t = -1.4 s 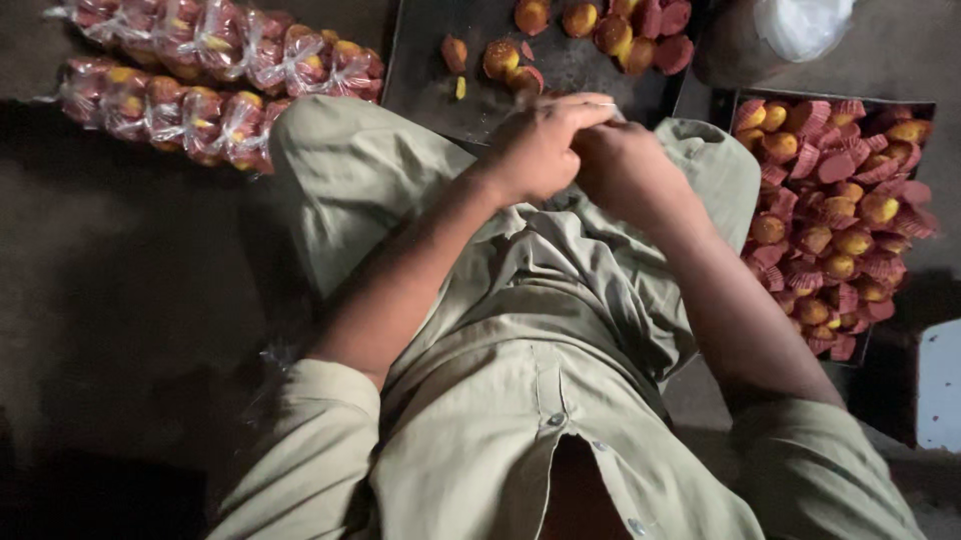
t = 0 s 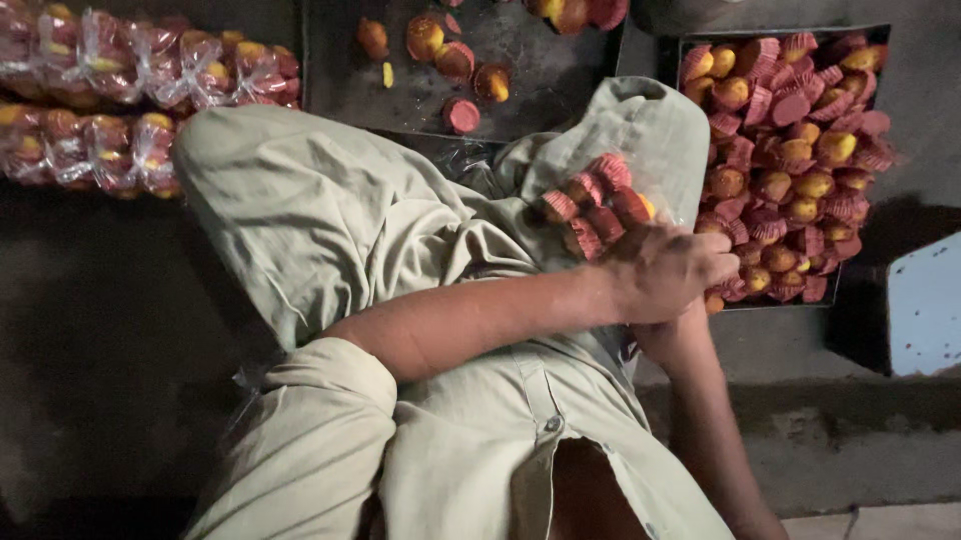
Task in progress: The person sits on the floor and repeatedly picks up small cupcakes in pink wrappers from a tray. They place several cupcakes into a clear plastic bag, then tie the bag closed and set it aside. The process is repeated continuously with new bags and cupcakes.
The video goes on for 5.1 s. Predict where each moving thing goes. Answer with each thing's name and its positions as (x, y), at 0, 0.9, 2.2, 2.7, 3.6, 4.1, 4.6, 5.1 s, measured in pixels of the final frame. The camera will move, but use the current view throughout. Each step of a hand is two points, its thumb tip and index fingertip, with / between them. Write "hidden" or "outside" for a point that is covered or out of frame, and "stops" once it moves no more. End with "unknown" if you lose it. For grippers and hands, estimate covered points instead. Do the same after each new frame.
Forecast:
clear plastic bag of cupcakes: (601, 207) (543, 221) (617, 189) (608, 184) hidden hidden hidden hidden
left hand: (702, 282)/(710, 274) (516, 238)/(524, 202) (623, 242)/(651, 166) (638, 239)/(672, 237) unknown
right hand: (633, 295)/(633, 269) (584, 273)/(565, 229) (652, 221)/(650, 214) (654, 258)/(646, 227) (649, 132)/(649, 141) (638, 131)/(640, 137) (595, 139)/(606, 147) (495, 135)/(511, 114)

